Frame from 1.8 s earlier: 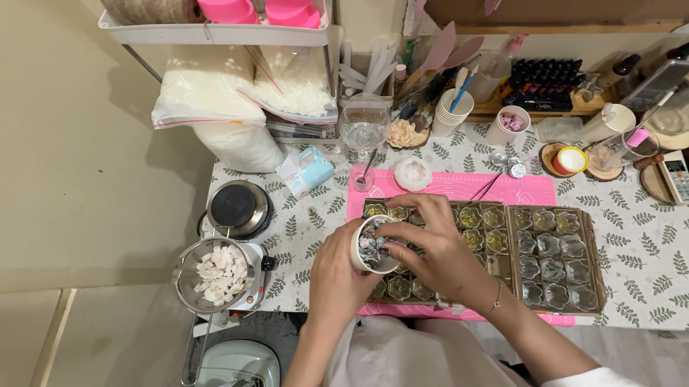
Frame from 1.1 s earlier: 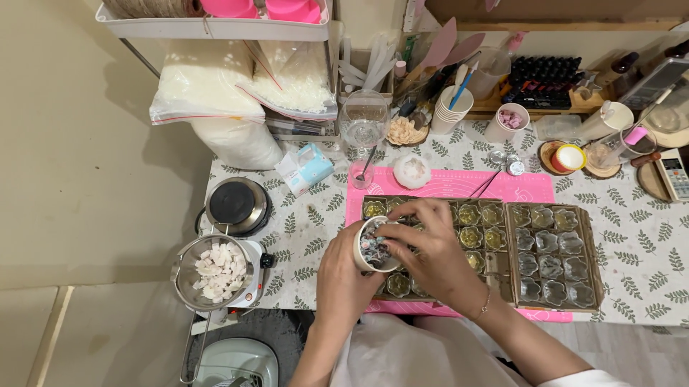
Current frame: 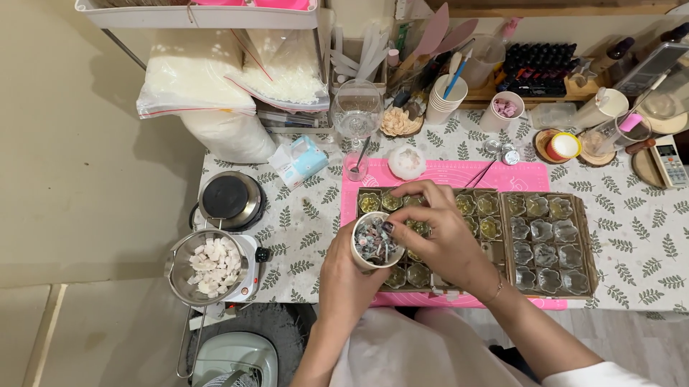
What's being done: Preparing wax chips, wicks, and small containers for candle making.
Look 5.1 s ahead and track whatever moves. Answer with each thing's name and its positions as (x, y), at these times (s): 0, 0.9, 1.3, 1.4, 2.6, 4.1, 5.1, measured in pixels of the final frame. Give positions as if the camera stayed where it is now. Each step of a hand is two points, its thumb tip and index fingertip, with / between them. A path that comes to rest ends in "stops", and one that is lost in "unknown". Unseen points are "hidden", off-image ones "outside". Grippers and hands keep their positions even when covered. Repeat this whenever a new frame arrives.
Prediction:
paper cup of small metal wick tabs: (377, 240) (355, 232) (449, 170) (463, 152) (516, 131) hidden hidden
left hand: (389, 264)/(365, 222) (385, 247)/(355, 214) (448, 197)/(429, 156) (461, 176)/(444, 138) (584, 212)/(577, 209) outside outside
right hand: (395, 233)/(392, 225) (418, 217)/(415, 205) (535, 206)/(521, 202) (558, 203)/(546, 198) (683, 207)/(637, 201) outside outside

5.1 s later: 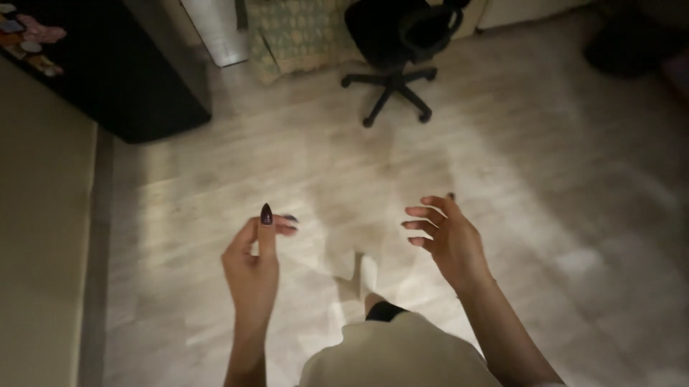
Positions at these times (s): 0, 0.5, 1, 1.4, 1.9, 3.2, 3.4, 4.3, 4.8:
empty steel melting pot: hidden hidden (293, 16) (293, 16) (271, 112) (7, 193) outside outside hidden
left hand: (269, 217)/(288, 226) (244, 231)/(243, 224) (331, 140)/(322, 134) (280, 157)/(267, 142) (254, 164)/(243, 158) (173, 294)/(151, 313) (160, 292)/(146, 319) outside outside
right hand: (446, 199)/(424, 203) (426, 110)/(405, 121) (455, 176)/(444, 180) (405, 153)/(395, 160) (376, 162)/(363, 165) (254, 188)/(246, 195) (231, 191)/(225, 197) outside outside

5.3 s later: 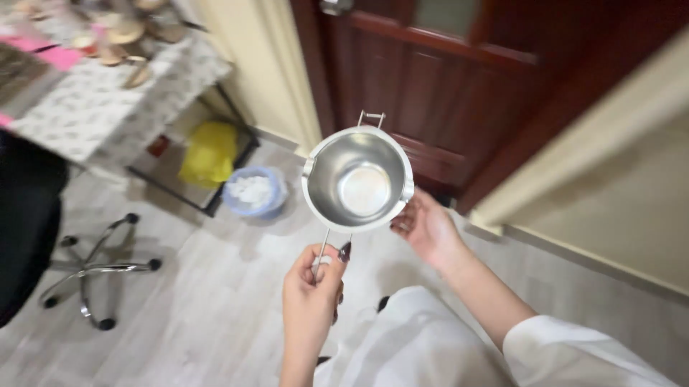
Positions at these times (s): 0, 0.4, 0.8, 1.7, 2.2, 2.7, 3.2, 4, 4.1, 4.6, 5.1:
empty steel melting pot: (357, 180) (141, 162) outside outside outside outside outside outside outside outside outside
left hand: (340, 254)/(340, 261) (188, 243)/(183, 232) (14, 204)/(28, 200) outside outside outside outside outside outside outside outside
right hand: (414, 192)/(401, 200) (227, 228)/(212, 223) (26, 207)/(16, 187) (4, 108)/(8, 105) (14, 77)/(18, 77) outside outside outside outside outside outside

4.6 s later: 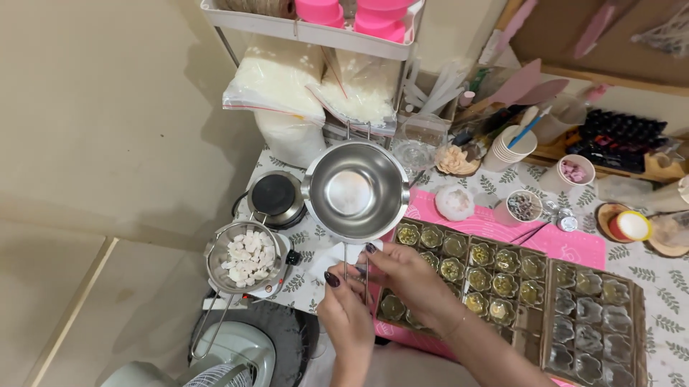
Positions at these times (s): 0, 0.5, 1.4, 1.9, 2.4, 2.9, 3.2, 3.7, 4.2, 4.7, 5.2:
empty steel melting pot: (356, 191) (364, 204) (364, 203) (357, 198) (357, 199) (350, 186) (342, 193) (299, 194) (260, 210) (271, 188) (338, 187)
white tissue: (339, 259) (364, 267) (369, 266) (372, 268) (375, 269) (368, 266) (364, 266) (352, 266) (350, 283) (351, 299) (378, 334)
left hand: (335, 275)/(356, 272) (347, 284)/(365, 286) (349, 284)/(367, 286) (349, 285)/(369, 292) (342, 296)/(371, 295) (333, 276)/(357, 278) (331, 279)/(356, 281) (315, 286)/(332, 273) (291, 287)/(314, 273) (299, 272)/(321, 266) (340, 277)/(360, 278)
right hand: (374, 255)/(363, 262) (385, 263)/(380, 271) (385, 259)/(381, 267) (377, 270)/(379, 277) (379, 262)/(378, 270) (368, 265)/(369, 274) (363, 250)/(362, 259) (348, 280)/(348, 281) (353, 302)/(352, 307) (366, 312)/(365, 315) (363, 227)/(354, 241)

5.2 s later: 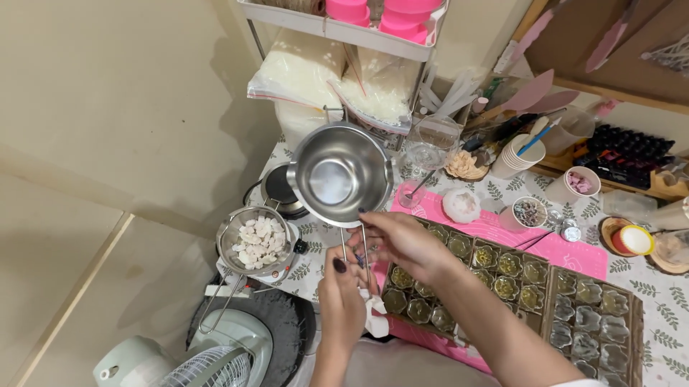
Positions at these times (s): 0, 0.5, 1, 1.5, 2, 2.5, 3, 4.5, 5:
empty steel melting pot: (341, 174) (365, 173) (365, 181) (355, 190) (358, 173) (338, 188) (326, 177) (269, 170) (271, 173)
white tissue: (375, 316) (347, 305) (374, 283) (371, 292) (375, 329) (382, 329) hidden (261, 316) (271, 313)
left hand: (340, 259)/(359, 262) (281, 272)/(314, 259) (351, 259)/(357, 239) (359, 261)/(354, 259) (361, 290)/(358, 285) (365, 297)/(366, 292) (223, 318)/(184, 301) (273, 306)/(269, 309) (281, 300)/(278, 304)
right hand: (364, 214)/(354, 227) (391, 212)/(384, 222) (388, 220)/(379, 239) (381, 226)/(372, 244) (379, 210)/(369, 220) (363, 236)/(353, 225) (356, 211)/(350, 206) (318, 184)/(307, 189) (340, 191)/(331, 194)

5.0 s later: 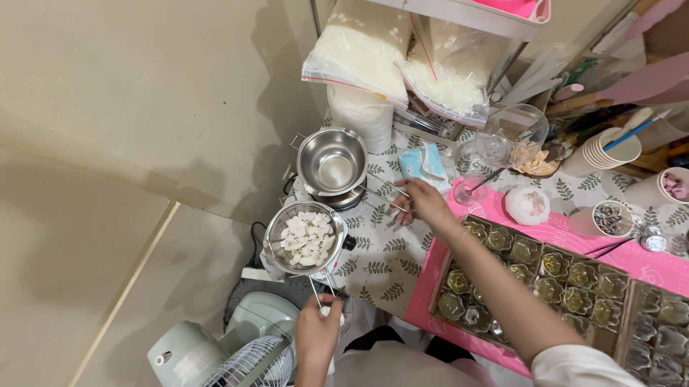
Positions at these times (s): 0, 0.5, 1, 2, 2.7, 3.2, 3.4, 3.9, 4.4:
white tissue: (327, 313) (324, 317) (320, 316) (318, 319) (315, 320) stops
left hand: (338, 301)/(333, 304) (334, 307)/(329, 307) (333, 305)/(325, 307) (328, 308)/(322, 310) (328, 309)/(319, 310) (326, 310)/(319, 310) stops
right hand: (406, 187)/(393, 189) (377, 202)/(362, 210) (382, 189)/(366, 195) (370, 206)/(362, 211) (371, 207)/(362, 207) (369, 206)/(364, 208) (370, 202)/(366, 211) (369, 209)/(362, 209) (384, 205)/(372, 212)

